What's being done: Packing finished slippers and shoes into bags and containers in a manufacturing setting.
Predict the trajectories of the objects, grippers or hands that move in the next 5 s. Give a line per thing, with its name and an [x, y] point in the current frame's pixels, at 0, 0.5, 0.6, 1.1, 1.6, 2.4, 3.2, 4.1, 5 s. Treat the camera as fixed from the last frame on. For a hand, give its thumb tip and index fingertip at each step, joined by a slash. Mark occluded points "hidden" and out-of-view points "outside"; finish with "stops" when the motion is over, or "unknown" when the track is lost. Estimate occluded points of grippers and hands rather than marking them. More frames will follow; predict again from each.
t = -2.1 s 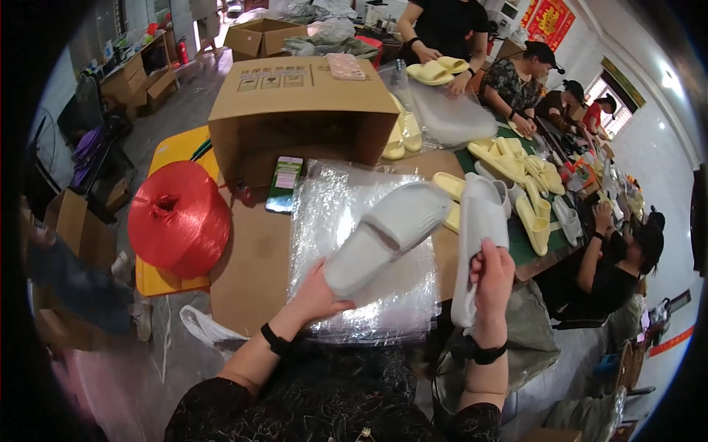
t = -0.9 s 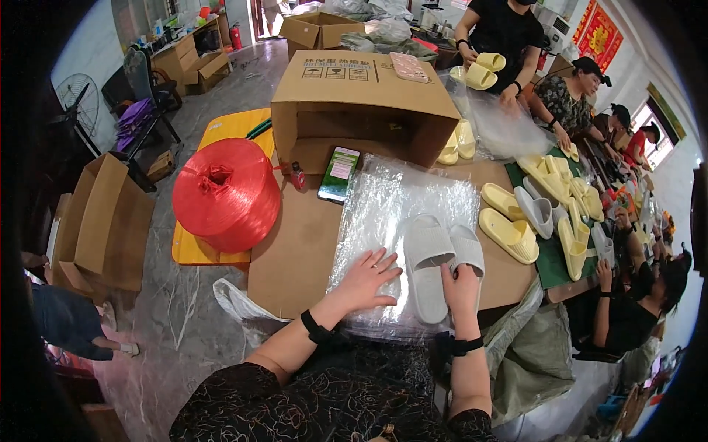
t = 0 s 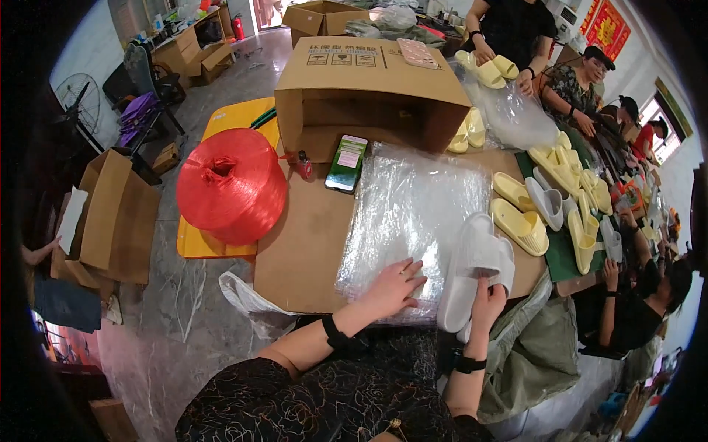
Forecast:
grey slipper: [467, 271] [465, 324] [445, 330] [460, 339] [437, 339] [423, 333] [411, 329] [432, 335] [443, 278]
grey slipper: [500, 269] [506, 306] [485, 311] [507, 329] [480, 323] [472, 310] [465, 305] [477, 311] [482, 293]
clear plastic bag: [415, 227] [421, 229] [423, 230] [428, 235] [448, 240] [450, 245] [427, 233] [452, 247] [456, 248]
left hand: [416, 304]/[424, 277] [422, 281]/[422, 272] [418, 286]/[421, 274] [424, 259]/[422, 257] [446, 302]/[450, 289] [442, 305]/[452, 293] [446, 299]/[457, 287] [445, 314]/[459, 301] [452, 334]/[467, 320]
right hand: [484, 278]/[484, 288] [482, 335]/[488, 328] [467, 337]/[474, 329] [479, 352]/[488, 343] [453, 333]/[460, 343] [441, 323]/[448, 324] [434, 323]/[440, 320] [450, 327]/[457, 320] [445, 309]/[455, 311]

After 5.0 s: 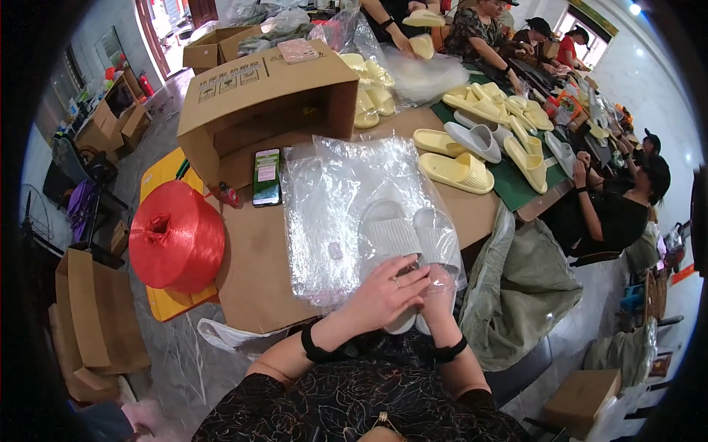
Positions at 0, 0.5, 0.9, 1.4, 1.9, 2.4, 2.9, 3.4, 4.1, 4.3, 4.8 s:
grey slipper: [391, 249] [364, 249] [403, 229] [485, 252] [519, 290] [519, 290] [519, 290] [519, 290] hidden hidden hidden
grey slipper: [438, 249] [415, 247] [447, 233] [513, 256] [518, 269] [518, 269] [518, 269] [518, 269] hidden hidden hidden
clear plastic bag: [382, 215] [369, 216] [408, 224] [492, 262] [518, 280] [518, 280] [518, 280] [518, 280] hidden hidden hidden
pair of yellow slippers: [451, 159] [451, 159] [451, 159] [451, 159] [451, 159] [446, 161] [448, 149] [400, 211] [405, 213] [405, 213] [390, 209]
green woven sack: [518, 287] [518, 287] [518, 287] [518, 287] [518, 287] [518, 287] [518, 287] [518, 287] [528, 276] [528, 280] [515, 275]
left hand: [419, 299]/[429, 280] [418, 303]/[428, 285] [422, 339]/[440, 329] [401, 321]/[419, 294] [364, 279]/[367, 257] [365, 292]/[360, 258] [364, 289]/[360, 256] [358, 287]/[353, 256] [355, 288]/[350, 258] [360, 287]/[355, 257] [364, 289]/[354, 259]
right hand: [409, 277]/[421, 276] [389, 269]/[397, 273] [418, 245]/[427, 258] [500, 256]/[498, 252] [491, 261]/[494, 261] [462, 173]/[487, 170] [480, 147]/[495, 122] [437, 207]/[456, 184] [502, 264]/[501, 259] [474, 267]/[480, 261] [399, 239]/[420, 217]

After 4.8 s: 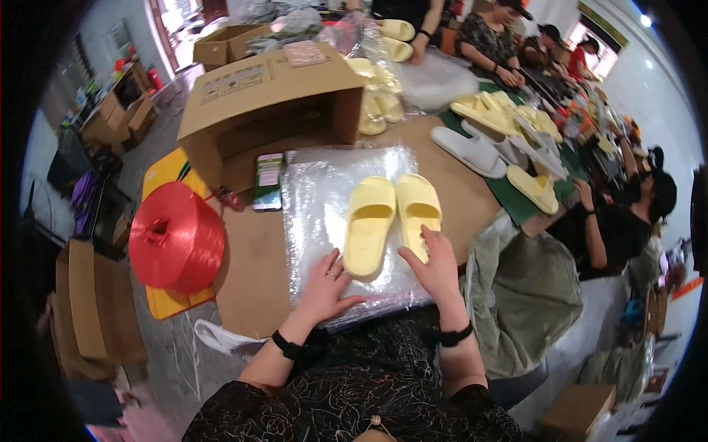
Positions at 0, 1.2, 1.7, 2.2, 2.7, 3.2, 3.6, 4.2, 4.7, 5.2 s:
pair of yellow slippers: [394, 221] [417, 303] [415, 292] [395, 228] [383, 238] [383, 238] [383, 238] [391, 222] [548, 309] hidden
clear plastic bag: [354, 232] [354, 219] [375, 223] [374, 237] [378, 260] [378, 260] [378, 260] [391, 240] [539, 310] hidden
left hand: [364, 299]/[355, 268] [387, 254]/[379, 229] [401, 279]/[408, 251] [393, 313]/[408, 283] [374, 300]/[373, 261] unknown
right hand: [402, 251]/[425, 230] [430, 312]/[432, 294] [414, 299]/[423, 302] [391, 239]/[404, 227] [507, 423]/[453, 402] unknown

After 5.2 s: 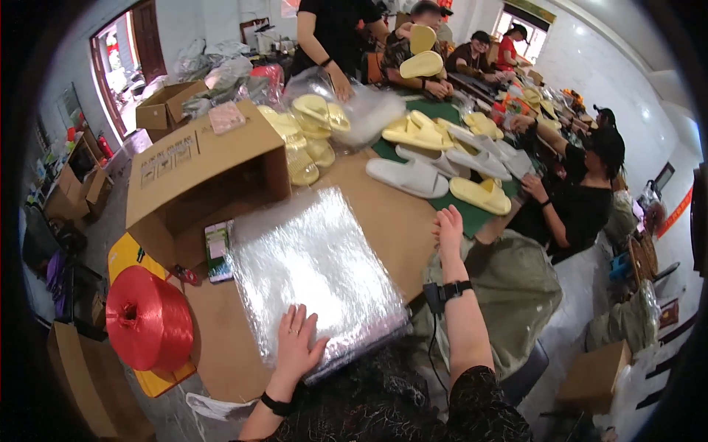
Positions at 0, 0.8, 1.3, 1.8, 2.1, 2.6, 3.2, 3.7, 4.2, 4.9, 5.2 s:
pair of grey slippers: [409, 176] [404, 166] [351, 277] [340, 282] [344, 274] [362, 261] [345, 288] [416, 292] [419, 318] [414, 334] [402, 338]
clear plastic bag: [315, 276] [315, 276] [315, 276] [315, 276] [315, 276] [315, 276] [315, 276] [315, 276] [297, 289] stops
right hand: [442, 213]/[451, 206] [445, 166]/[442, 166] [391, 219]/[389, 214] [348, 259]/[354, 239] [346, 298]/[360, 269] [363, 261]/[374, 266] [347, 287]/[362, 289] [427, 295]/[425, 293] [436, 328]/[437, 319] [431, 344]/[436, 330] [404, 347]/[417, 349]

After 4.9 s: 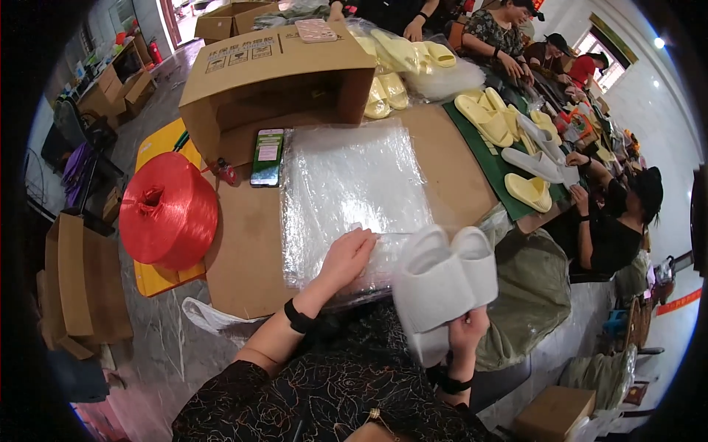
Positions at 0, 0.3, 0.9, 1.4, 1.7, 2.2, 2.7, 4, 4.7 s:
pair of grey slippers: [445, 287] [430, 289] [412, 268] [398, 206] [398, 211] [395, 205] [419, 199] hidden hidden
clear plastic bag: [354, 204] [357, 204] [377, 210] [384, 211] [390, 217] [382, 208] [411, 204] hidden hidden
left hand: [373, 241]/[378, 235] [380, 254]/[390, 237] [398, 286]/[417, 268] [391, 305]/[410, 280] [351, 267]/[346, 230] [353, 269]/[341, 230] [351, 272]/[337, 232] [349, 276]/[337, 238] [353, 272]/[342, 235]
right hand: [454, 303]/[463, 291] [427, 300]/[439, 306] [412, 280]/[424, 285] [394, 218]/[405, 210] [391, 324]/[384, 306] [386, 208]/[403, 211] [433, 206]/[432, 213] [484, 197]/[501, 193] [518, 190]/[530, 193]

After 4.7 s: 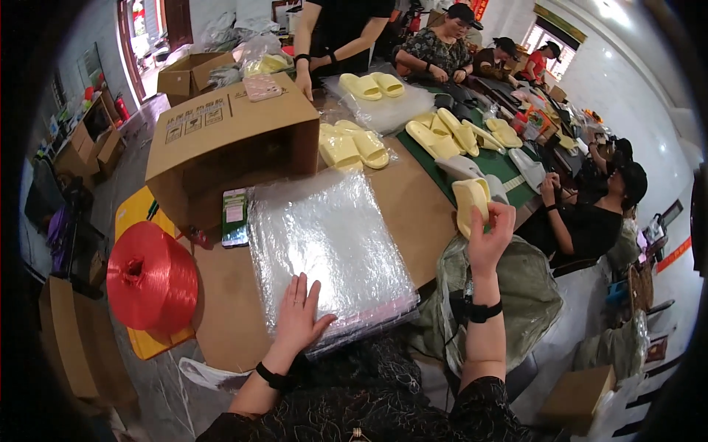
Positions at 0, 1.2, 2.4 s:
pair of yellow slippers: [472, 206] [420, 229] [394, 278]
right hand: [474, 209]/[487, 210] [449, 319]/[474, 292] [513, 295]/[500, 265]

